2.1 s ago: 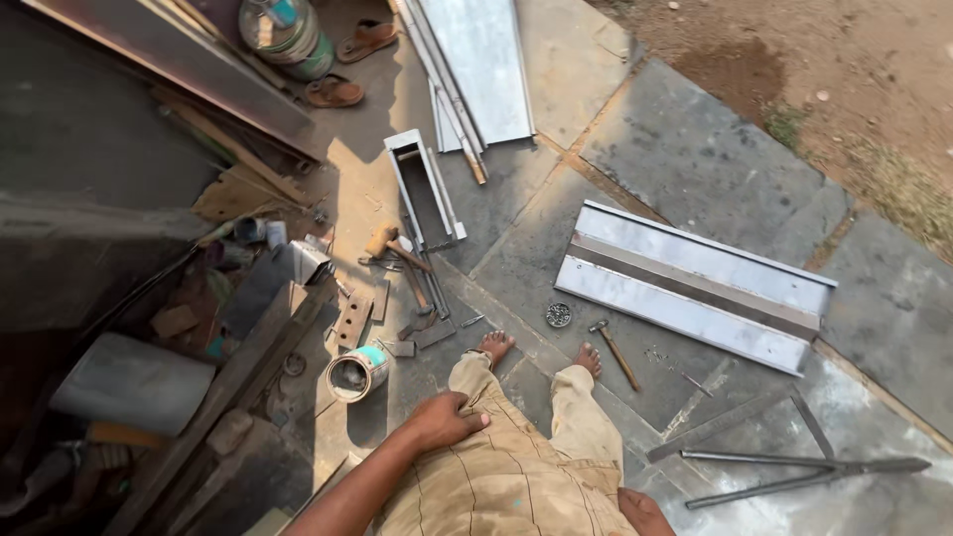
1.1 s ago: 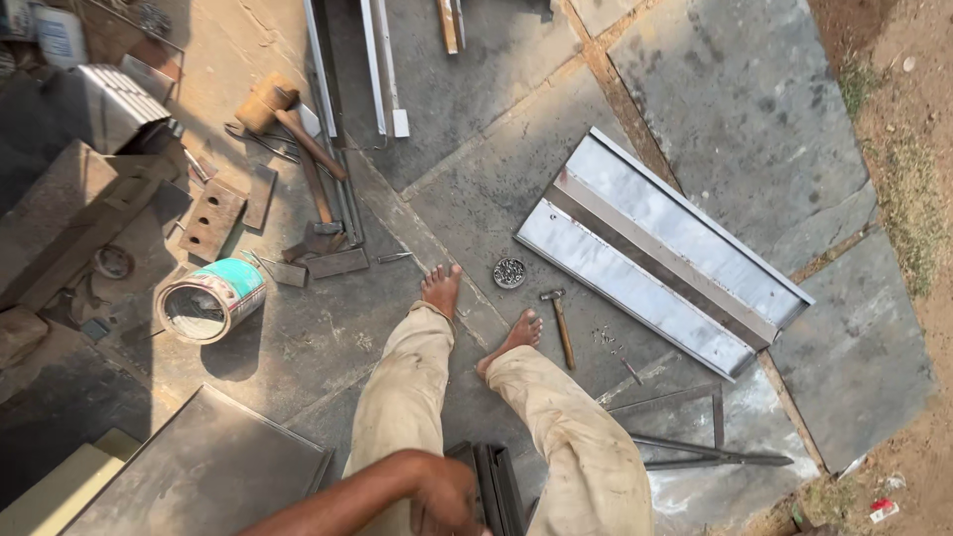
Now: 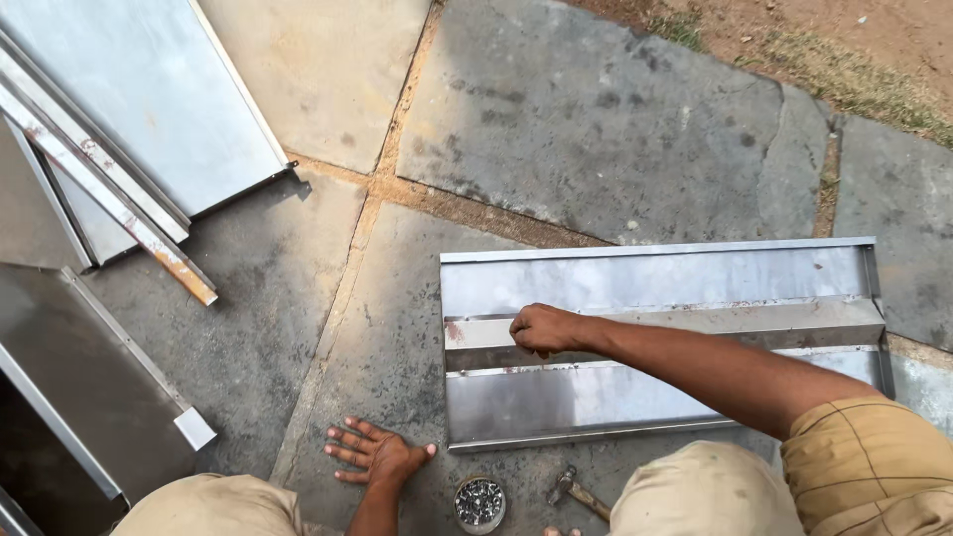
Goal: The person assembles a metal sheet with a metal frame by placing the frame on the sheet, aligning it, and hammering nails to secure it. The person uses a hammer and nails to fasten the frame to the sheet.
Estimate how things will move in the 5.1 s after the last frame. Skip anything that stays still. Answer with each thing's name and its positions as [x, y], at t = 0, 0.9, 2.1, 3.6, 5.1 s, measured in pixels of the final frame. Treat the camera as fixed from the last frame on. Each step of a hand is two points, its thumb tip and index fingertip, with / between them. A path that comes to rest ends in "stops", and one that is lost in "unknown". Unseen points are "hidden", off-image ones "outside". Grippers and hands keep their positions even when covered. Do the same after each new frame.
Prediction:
metal panel with wide attached rib: [663, 339] [705, 250] [757, 199] stops
flat metal sheet with folded edges: [149, 92] [149, 92] [156, 121] [256, 243] [296, 272]
rust-stained metal channel: [97, 191] [97, 191] [97, 191] [178, 182] [627, 285]
left hand: [444, 437]/[331, 411] [427, 446]/[329, 424] [252, 216]/[235, 187] [324, 224]/[306, 201] [356, 371]/[351, 359]
right hand: [523, 340]/[533, 348] [633, 330]/[643, 322] [524, 299]/[548, 276] [503, 282]/[531, 276] [625, 344]/[645, 323]

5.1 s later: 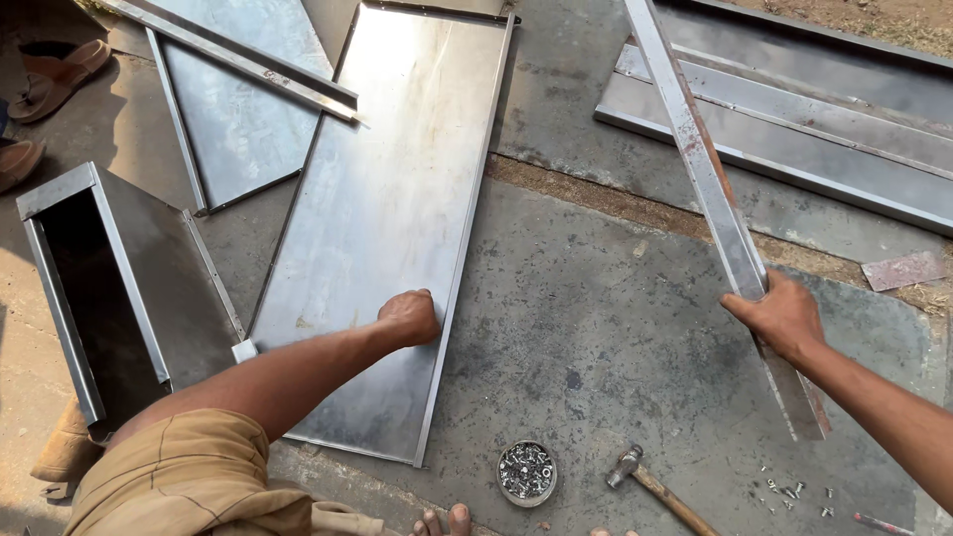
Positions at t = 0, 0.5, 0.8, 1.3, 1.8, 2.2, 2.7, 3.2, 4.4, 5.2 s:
flat metal sheet with folded edges: [384, 223] [376, 231] [356, 256] [648, 220] [693, 340] [708, 309] [635, 282] [614, 280] [666, 273] [666, 273]
rust-stained metal channel: [715, 201] [832, 218] [927, 247] outside [925, 245] [652, 314] [624, 316] [623, 313] [603, 310] [662, 316]
left hand: [427, 323]/[423, 314] [456, 259]/[435, 249] [391, 203]/[386, 189] [566, 254]/[585, 239] [601, 375]/[612, 370] [598, 388]/[567, 361] [591, 392]/[567, 370] [592, 395]/[567, 375] [586, 399]/[565, 374] [589, 391]/[561, 368]
right hand: [715, 293]/[739, 279] [789, 313]/[816, 303] [839, 278]/[861, 276] outside [909, 335]/[950, 311] [802, 399]/[813, 357] [735, 384]/[748, 334] [733, 305]/[745, 322] [685, 348]/[682, 310] [694, 345]/[695, 308]

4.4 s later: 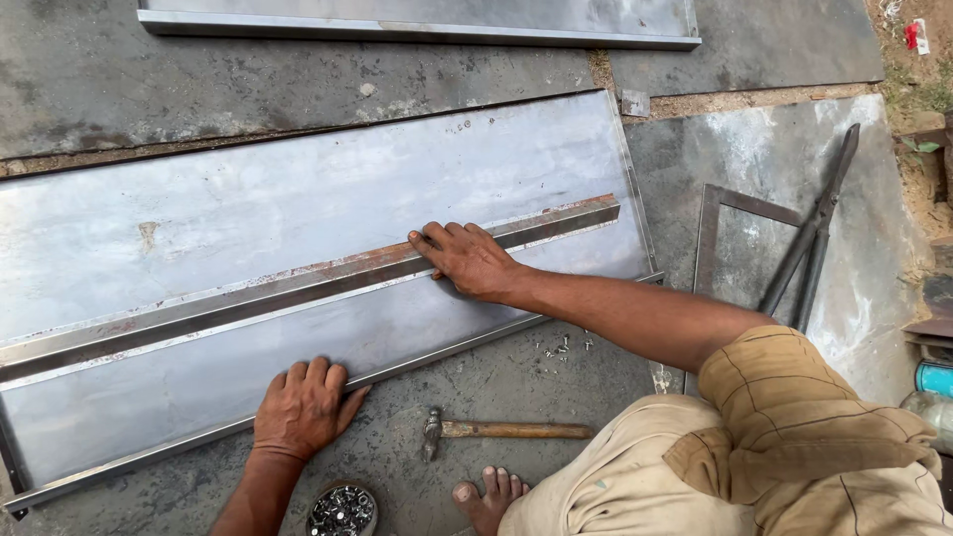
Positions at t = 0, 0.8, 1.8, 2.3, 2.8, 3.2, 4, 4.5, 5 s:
flat metal sheet with folded edges: [328, 275] [328, 275] [328, 275] [317, 293] [384, 280] [405, 276] stops
rust-stained metal channel: [335, 283] [397, 255] [365, 268] [330, 281] [401, 263] [410, 257] [426, 262] stops
left hand: [367, 388]/[335, 374] [366, 378]/[327, 370] [238, 315]/[218, 287] [238, 307]/[222, 277] [327, 291]/[307, 267] [339, 287]/[312, 265] [139, 433]/[84, 389] [106, 388]/[32, 339] outside
right hand: [435, 273]/[414, 236] [441, 266]/[425, 226] [418, 280]/[396, 238] [454, 358]/[475, 329] [522, 309]/[526, 284] [564, 305]/[560, 295] [562, 334]/[552, 327] [555, 338]/[547, 334] [539, 339]/[543, 328]

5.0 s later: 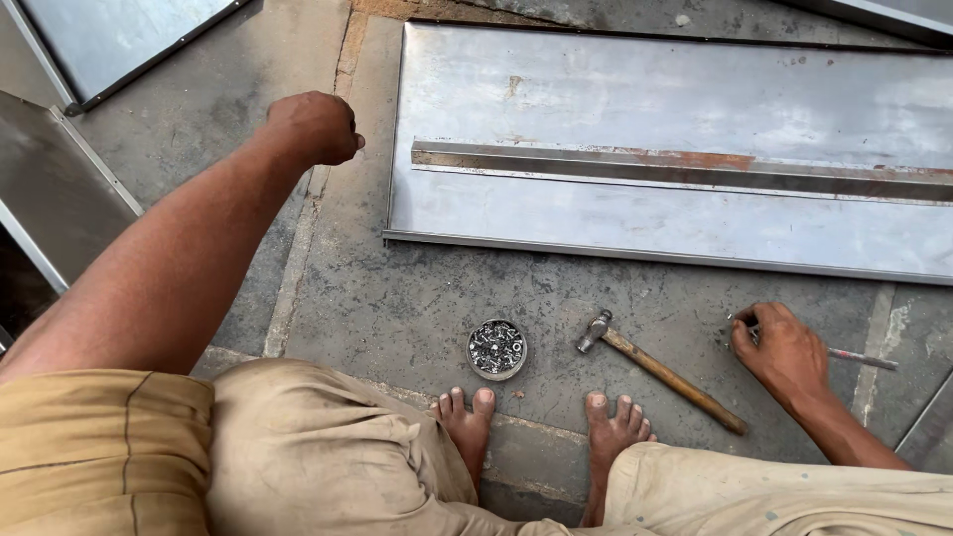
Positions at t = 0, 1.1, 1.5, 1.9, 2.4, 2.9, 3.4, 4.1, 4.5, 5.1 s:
flat metal sheet with folded edges: [685, 149] [647, 144] [659, 140] [687, 161] [670, 160] [633, 153] [626, 151] [663, 160] [655, 170] [641, 174]
rust-stained metal channel: [692, 168] [692, 168] [691, 173] [720, 182] [704, 182] [657, 175] [653, 177] [692, 182] [689, 194] [666, 197]
left hand: [358, 143]/[343, 136] [460, 161]/[456, 168] [447, 163]/[449, 168] [471, 186]/[432, 180] [472, 185]/[430, 172] [488, 178]/[443, 152] [493, 176]/[447, 150] [498, 174]/[454, 147] [468, 177]/[428, 147] [432, 174]/[397, 148]
right hand: [735, 324]/[742, 318] [480, 238]/[475, 230] [518, 199]/[522, 194] [601, 199]/[605, 196] [601, 199]/[614, 180] [450, 205]/[453, 200] [441, 207]/[449, 205] [533, 246]/[552, 274] [507, 252]/[523, 276] [472, 254]/[489, 277]

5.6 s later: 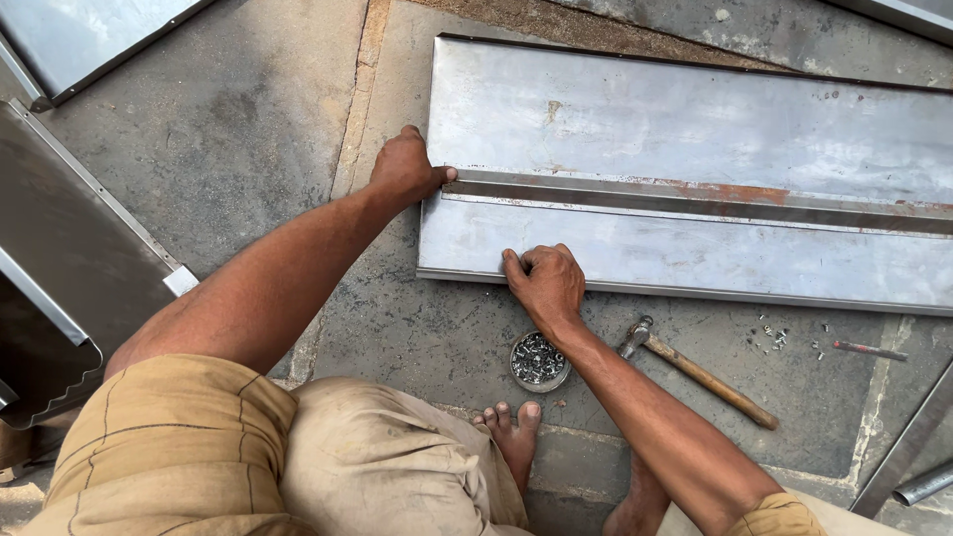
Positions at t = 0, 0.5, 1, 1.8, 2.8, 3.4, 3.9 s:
flat metal sheet with folded edges: [685, 176] [686, 173] [652, 181] stops
rust-stained metal channel: [707, 201] [711, 198] [696, 198] [665, 198] [674, 197] [678, 198] [682, 200]
ball-peen hammer with wooden handle: [697, 375] [697, 375] [672, 353] [525, 223] [513, 223] [499, 301] [500, 402]
left hand: [455, 176]/[415, 148] [462, 174]/[414, 135] [458, 177]/[456, 167] stops
right hand: [505, 260]/[521, 281] [511, 304]/[523, 296] [674, 378]/[687, 354] [545, 263]/[536, 216] [536, 261]/[533, 218] [523, 347]/[525, 334] [551, 322]/[531, 306]

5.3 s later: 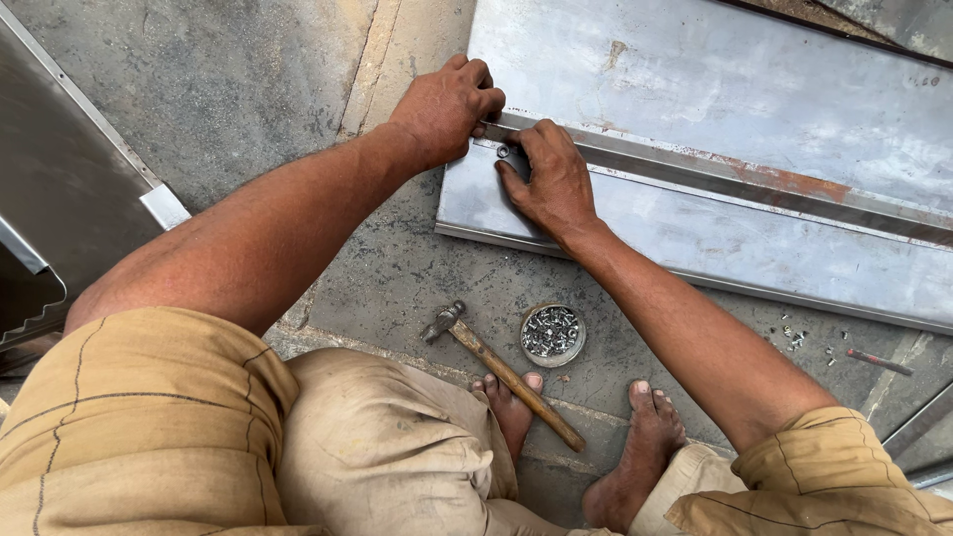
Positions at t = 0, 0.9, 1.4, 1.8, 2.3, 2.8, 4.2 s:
rust-stained metal channel: [737, 179] [733, 179] [763, 188] [764, 184] [773, 186] [759, 182] [758, 188]
ball-peen hammer with wooden handle: [506, 377] [506, 377] [491, 365] [586, 257] [624, 192] outside [619, 201]
right hand: [501, 170]/[514, 147] [513, 249]/[527, 240] [527, 420]/[533, 388] [599, 334]/[611, 321] [614, 267]/[626, 285] [828, 377]/[787, 316] [615, 263]/[618, 281]

